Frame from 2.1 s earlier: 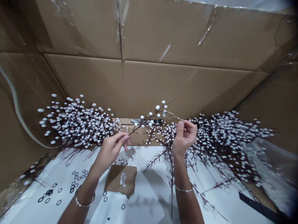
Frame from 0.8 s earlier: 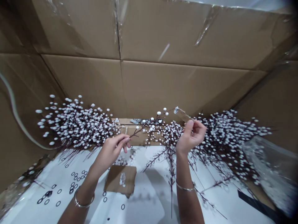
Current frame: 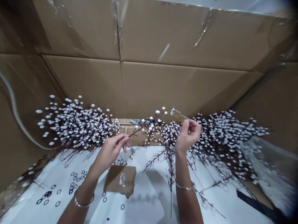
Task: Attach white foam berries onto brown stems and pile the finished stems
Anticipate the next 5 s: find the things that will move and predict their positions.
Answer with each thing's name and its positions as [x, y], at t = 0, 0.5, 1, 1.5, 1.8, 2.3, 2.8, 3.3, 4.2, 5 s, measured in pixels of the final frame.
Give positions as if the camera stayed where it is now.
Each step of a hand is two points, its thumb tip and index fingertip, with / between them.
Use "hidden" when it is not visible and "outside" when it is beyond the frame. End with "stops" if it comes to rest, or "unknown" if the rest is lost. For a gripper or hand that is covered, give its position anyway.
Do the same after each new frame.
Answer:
brown stem with white berries: [149, 123] [145, 119] [140, 119] [144, 115] [149, 115] [169, 107] [157, 108] [155, 109] [143, 113] [141, 114]
thin glue applicator stick: [181, 114] [142, 137] [125, 171] stops
left hand: [129, 138]/[131, 141] [126, 136]/[127, 140] [122, 135]/[125, 138] [127, 136]/[130, 138] [133, 137]/[135, 142] [134, 150]/[136, 151] [133, 132]/[133, 129] [134, 136]/[138, 130] [131, 132]/[129, 128] [135, 134]/[132, 131]
right hand: [188, 121]/[187, 121] [146, 133]/[145, 133] [126, 161]/[125, 163] [131, 138]/[126, 133] [137, 133]/[134, 133] [157, 125]/[155, 123] [148, 129]/[145, 128] [146, 130]/[143, 129] [138, 137]/[136, 136] [138, 136]/[137, 136]

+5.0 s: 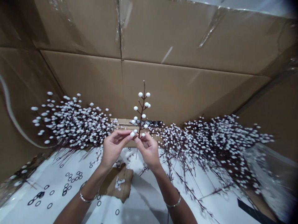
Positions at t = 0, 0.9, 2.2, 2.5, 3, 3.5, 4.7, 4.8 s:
brown stem with white berries: [141, 116] [148, 114] [153, 119] [140, 129] [137, 129] [135, 129] [141, 128] [143, 127]
white foam berry: hidden hidden [125, 133] [126, 132] [130, 133] [131, 134] [134, 132] [136, 130]
left hand: [133, 137]/[130, 133] [137, 145]/[137, 147] [127, 135]/[128, 132] [126, 131]/[126, 129] [129, 132]/[126, 132] [130, 133]/[127, 133] [129, 132]/[131, 129] [135, 141]/[137, 139]
right hand: [136, 139]/[136, 139] [139, 136]/[137, 137] [148, 130]/[148, 129] [138, 136]/[137, 135] [135, 138]/[137, 140] [136, 139]/[138, 141] [138, 135]/[137, 134] [140, 134]/[139, 133]

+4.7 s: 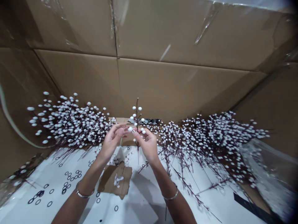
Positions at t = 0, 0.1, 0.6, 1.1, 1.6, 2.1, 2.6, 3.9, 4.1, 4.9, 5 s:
brown stem with white berries: [137, 126] [140, 125] [139, 127] [148, 132] [152, 134] [142, 138] [137, 140] stops
left hand: [126, 130]/[128, 127] [132, 138]/[134, 137] [139, 148]/[136, 154] [136, 150]/[134, 155] [129, 155]/[127, 156] [128, 137]/[127, 134] [129, 135]/[127, 131] [128, 135]/[126, 132] [129, 135]/[126, 132] [129, 136]/[127, 132] [129, 137]/[126, 129]
right hand: [135, 133]/[134, 132] [136, 132]/[136, 130] [146, 131]/[146, 120] [151, 125]/[152, 123] [155, 125]/[155, 125] [140, 131]/[140, 132] [136, 133]/[135, 133] [132, 137]/[137, 140] [132, 138]/[137, 140] [132, 136]/[134, 137] [133, 134]/[134, 136]

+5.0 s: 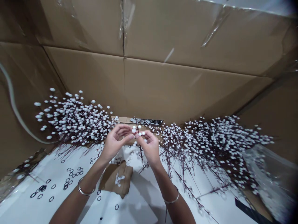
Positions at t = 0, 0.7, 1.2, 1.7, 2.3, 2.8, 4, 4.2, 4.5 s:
brown stem with white berries: [139, 139] [143, 142] [151, 142] [152, 145] [141, 148] [141, 149] [141, 151] stops
white foam berry: hidden hidden hidden [136, 136] [132, 131] [133, 132] [136, 134] stops
left hand: [133, 137]/[130, 128] [140, 148]/[138, 149] [137, 149]/[135, 150] [135, 139]/[135, 137] [130, 133]/[128, 130] [131, 135]/[129, 131] [132, 138]/[130, 134] stops
right hand: [137, 134]/[138, 135] [144, 131]/[142, 130] [154, 128]/[150, 132] [152, 128]/[148, 132] [137, 137]/[135, 145] [138, 138]/[137, 145] stops

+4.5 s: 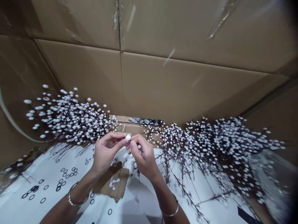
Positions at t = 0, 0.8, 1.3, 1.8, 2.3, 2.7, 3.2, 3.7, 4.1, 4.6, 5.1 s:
brown stem with white berries: [134, 157] [147, 144] [72, 105] [46, 111] [47, 112] hidden hidden hidden hidden hidden hidden
white foam berry: [128, 138] [162, 124] [75, 77] [20, 99] [20, 101] stops
left hand: [127, 141]/[125, 136] [143, 161]/[146, 143] [81, 116]/[82, 118] [62, 108]/[51, 106] [62, 106]/[53, 101] [84, 119]/[84, 108] [103, 133]/[106, 123] [110, 133]/[114, 126] [113, 133]/[116, 128] [115, 134]/[118, 129] [120, 134]/[122, 130]
right hand: [132, 143]/[130, 149] [159, 130]/[155, 135] [147, 133]/[148, 120] [139, 136]/[140, 124] [163, 126]/[162, 125] [154, 139]/[148, 136] [149, 142]/[145, 141] [150, 138]/[148, 137] [153, 130]/[152, 129] [153, 131]/[155, 132] [166, 127]/[166, 126]

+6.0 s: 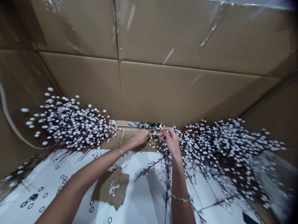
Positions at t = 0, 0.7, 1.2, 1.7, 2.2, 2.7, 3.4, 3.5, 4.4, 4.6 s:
thin glue applicator stick: [115, 180] [115, 180] [115, 180] [115, 180] [124, 155] [143, 126] [139, 129] [139, 129] [148, 125] [154, 124]
brown stem with white berries: [158, 136] [153, 134] [120, 97] [113, 94] [111, 95] [129, 106] [135, 110] [135, 110] [135, 111] [139, 117]
left hand: [150, 135]/[148, 137] [131, 135]/[134, 130] [98, 128]/[102, 124] [94, 126]/[98, 123] [102, 127]/[106, 125] [116, 136]/[119, 138] [118, 139]/[121, 140] stops
right hand: [164, 131]/[162, 131] [175, 133]/[173, 133] [130, 149]/[130, 150] [117, 169]/[121, 169] [127, 142]/[130, 145] [152, 130]/[154, 128] [149, 132]/[149, 130] [148, 132]/[149, 130] [157, 131]/[158, 129] [163, 131]/[165, 128]

